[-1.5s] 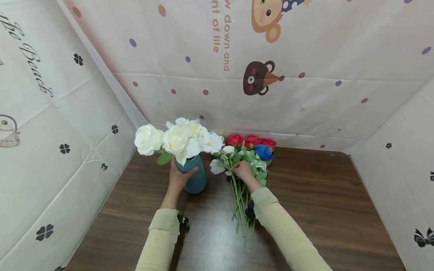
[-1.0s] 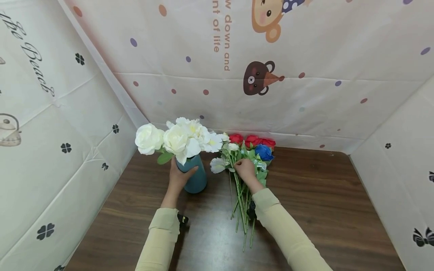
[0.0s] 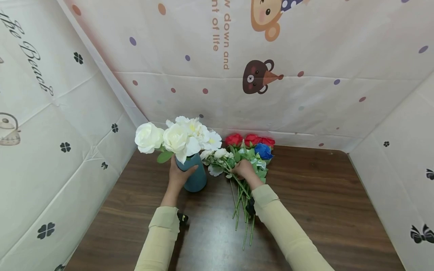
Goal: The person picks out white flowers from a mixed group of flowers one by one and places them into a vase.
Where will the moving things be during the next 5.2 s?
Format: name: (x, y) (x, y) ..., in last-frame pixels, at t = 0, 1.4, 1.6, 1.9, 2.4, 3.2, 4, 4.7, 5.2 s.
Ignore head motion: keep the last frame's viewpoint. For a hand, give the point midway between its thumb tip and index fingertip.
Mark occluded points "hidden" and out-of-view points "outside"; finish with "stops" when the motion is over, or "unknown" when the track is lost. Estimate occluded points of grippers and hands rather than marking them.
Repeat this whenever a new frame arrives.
white rose spray with two blooms and a bud: (233, 172) (240, 157) (240, 155) (240, 151) (243, 145) (252, 139) (262, 142) (272, 149) (280, 158)
single white open-petaled flower: (216, 170) (227, 157) (227, 155) (229, 151) (232, 146) (235, 141) (241, 144) (236, 140) (234, 145)
left hand: (186, 158) (185, 158) (185, 157) (186, 158) (185, 159) (212, 190) (254, 171) (249, 168) (243, 169)
right hand: (236, 172) (241, 154) (242, 154) (243, 150) (245, 143) (255, 140) (266, 145) (275, 156) (282, 165)

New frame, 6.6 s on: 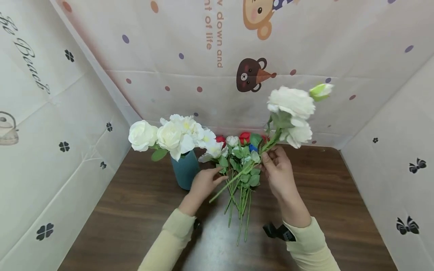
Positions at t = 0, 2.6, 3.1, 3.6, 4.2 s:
white rose spray with two blooms and a bud: (273, 142) (200, 131) (199, 138) (198, 143) (198, 143)
left hand: (225, 174) (183, 155) stops
right hand: (265, 150) (197, 131) unknown

